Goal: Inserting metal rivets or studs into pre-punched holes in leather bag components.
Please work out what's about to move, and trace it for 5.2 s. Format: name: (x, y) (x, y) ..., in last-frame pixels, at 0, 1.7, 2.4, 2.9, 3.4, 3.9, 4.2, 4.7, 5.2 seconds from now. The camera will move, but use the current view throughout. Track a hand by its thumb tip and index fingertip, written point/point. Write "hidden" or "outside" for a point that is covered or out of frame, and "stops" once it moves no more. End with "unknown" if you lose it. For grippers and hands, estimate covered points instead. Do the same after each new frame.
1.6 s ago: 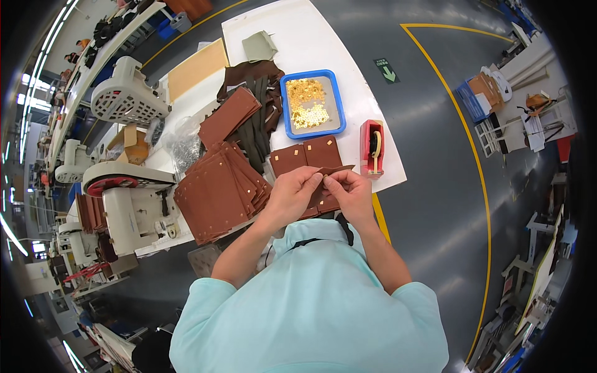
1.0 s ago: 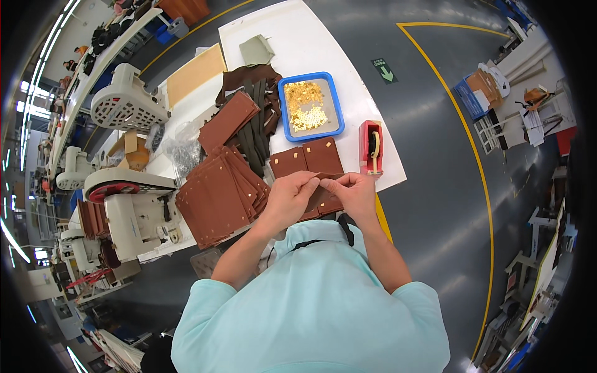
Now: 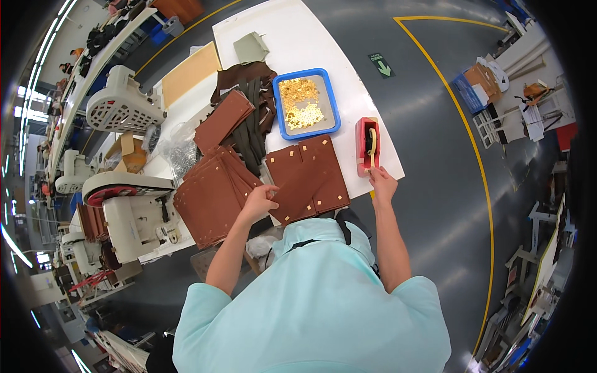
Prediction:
brown leather panel with studs: (297, 191) (313, 189) (306, 183) (304, 179) (309, 179) (309, 175) (320, 180) (319, 191) (317, 192)
left hand: (278, 202)/(277, 190) (298, 155)/(310, 167) (303, 161)/(314, 174) (289, 152)/(293, 146) (296, 170)/(298, 161) (300, 164)/(300, 155) (307, 159)/(307, 154) (323, 170)/(325, 171) (323, 171)/(325, 173)
right hand: (370, 169)/(369, 170) (311, 175)/(312, 176) (310, 172)/(312, 174) (373, 151)/(373, 154) (369, 166)/(370, 167) (369, 173)/(368, 178) (372, 177)/(373, 179) (335, 174)/(333, 172) (334, 175)/(333, 173)

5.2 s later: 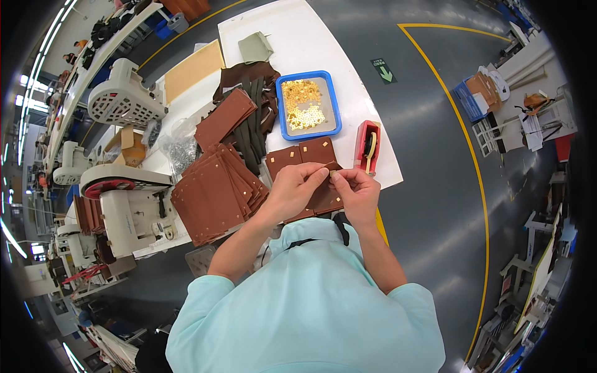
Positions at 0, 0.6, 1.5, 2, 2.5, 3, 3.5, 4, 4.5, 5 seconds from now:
brown leather panel with studs: (319, 191) (319, 188) (286, 182) (288, 193) stops
brown leather panel with studs: hidden hidden (222, 191) (225, 191) (221, 191) (241, 177) (298, 167) (313, 173) (314, 175) (319, 174)
left hand: (325, 172)/(326, 174) (311, 169)/(317, 172) (283, 193)/(279, 185) (228, 181)/(215, 177) (223, 181)/(198, 176) (235, 165)/(232, 164) (288, 164)/(287, 156) (293, 156)/(294, 156) (295, 156)/(300, 158) (300, 158)/(309, 163)
right hand: (335, 176)/(334, 174) (336, 168)/(342, 165) (306, 179)/(303, 176) (347, 170)/(352, 161) (367, 170)/(374, 171) (369, 173)/(369, 173) (368, 179)/(368, 178) (371, 183)/(372, 184) (367, 177)/(369, 177) (349, 176)/(348, 176)

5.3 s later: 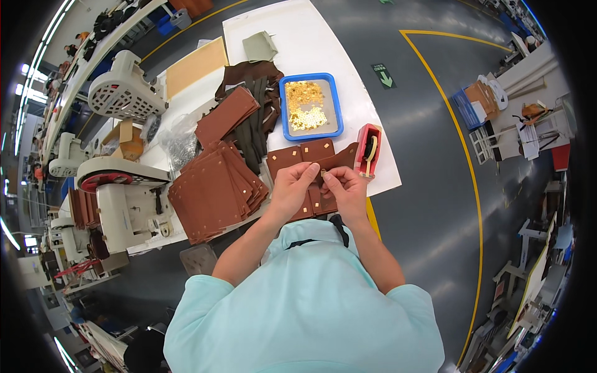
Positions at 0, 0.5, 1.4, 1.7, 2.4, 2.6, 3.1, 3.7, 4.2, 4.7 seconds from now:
brown leather panel with studs: (331, 170) (328, 169) (321, 178) (318, 182) (315, 166) (322, 173) (320, 188) (320, 189) (323, 191) (304, 176)
left hand: (315, 165)/(323, 172) (316, 168)/(323, 174) (301, 162)/(305, 155) (301, 166)/(305, 163) (298, 157)/(300, 148) (303, 157)/(309, 150) (319, 173)/(328, 165) (319, 175)/(326, 167) (307, 172)/(317, 163) (299, 174)/(301, 165)
right hand: (326, 175)/(325, 176) (325, 173)/(325, 176) (371, 168)/(373, 168) (366, 173)/(367, 173) (366, 183)/(368, 183) (366, 179)/(364, 180) (335, 173)/(333, 173) (332, 172)/(331, 174) (358, 159)/(354, 169) (363, 172)/(366, 172)

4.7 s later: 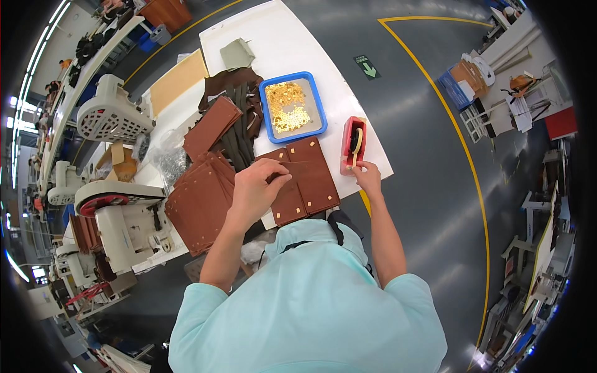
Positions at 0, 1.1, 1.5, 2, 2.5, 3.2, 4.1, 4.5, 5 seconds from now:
brown leather panel with studs: (289, 177) (291, 173) (298, 162) (305, 163) (305, 165) (299, 178) (292, 180) (303, 173) (301, 178)
left hand: (283, 176)/(284, 166) (282, 149)/(281, 146) (280, 144)/(287, 148) (292, 157)/(301, 161) (297, 161)/(305, 165) (279, 159)/(285, 158) (279, 164)/(288, 150) (294, 163)/(296, 157) (301, 169)/(302, 165)
right hand: (353, 166)/(356, 165) (352, 173)/(352, 174) (330, 169)/(329, 169) (302, 166)/(301, 167) (303, 164)/(301, 167) (362, 161)/(365, 160) (351, 172)/(349, 176) (329, 172)/(326, 173) (308, 170)/(309, 173)

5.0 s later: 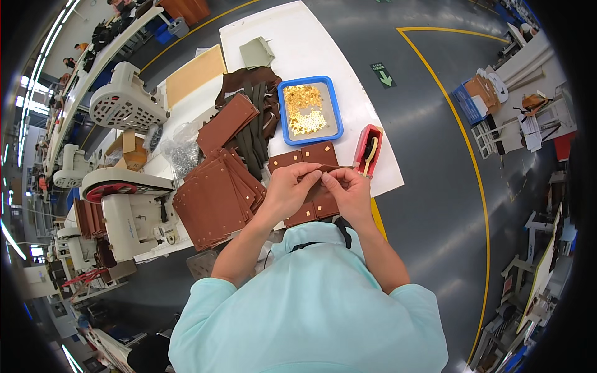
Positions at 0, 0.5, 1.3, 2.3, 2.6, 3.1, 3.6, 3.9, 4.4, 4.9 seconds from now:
brown leather panel with studs: (317, 183) (315, 188) (306, 172) (327, 179) stops
brown leather panel with studs: hidden hidden (215, 199) (215, 199) (219, 195) (220, 193) (266, 170) (293, 187) (299, 182) (303, 181)
left hand: (318, 174)/(319, 169) (312, 175)/(315, 171) (269, 162)/(260, 152) (234, 191)/(206, 186) (230, 191)/(203, 187) (216, 182)/(206, 180) (250, 155)/(259, 154) (285, 163)/(292, 167) (298, 172)/(307, 183) (299, 177)/(310, 187)
right hand: (325, 176)/(324, 178) (320, 176)/(326, 183) (320, 167)/(315, 162) (368, 169)/(377, 170) (372, 168)/(371, 170) (364, 178)/(365, 178) (369, 182)/(369, 183) (310, 186)/(310, 189) (309, 184)/(307, 186) (306, 181)/(308, 186)

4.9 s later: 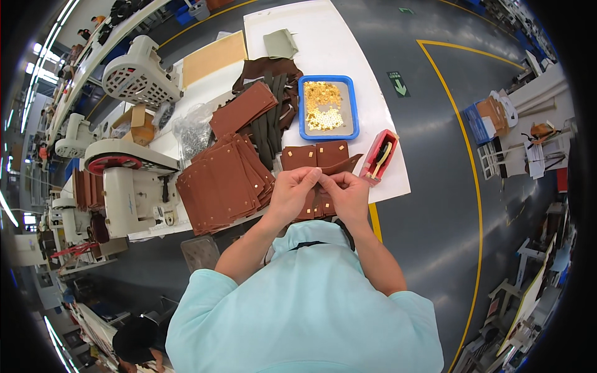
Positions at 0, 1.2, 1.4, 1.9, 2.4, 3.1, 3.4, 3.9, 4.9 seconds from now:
brown leather panel with studs: (331, 173) (319, 178) (320, 170) (337, 177) (341, 178) (338, 184) (340, 185) (337, 180) (329, 175)
left hand: (318, 170)/(327, 182) (308, 173)/(309, 162) (307, 172)/(308, 160) (317, 167)/(318, 155) (320, 161)/(319, 163) (332, 172)/(330, 173) (333, 174)/(331, 174) (288, 152)/(298, 158) (307, 172)/(306, 165)
right hand: (323, 175)/(323, 181) (373, 173)/(372, 174) (370, 177)/(370, 178) (369, 179)/(367, 181) (371, 181)/(369, 183) (338, 180)/(337, 180) (338, 179)/(337, 181) (370, 177)/(374, 170) (376, 183)/(380, 177)

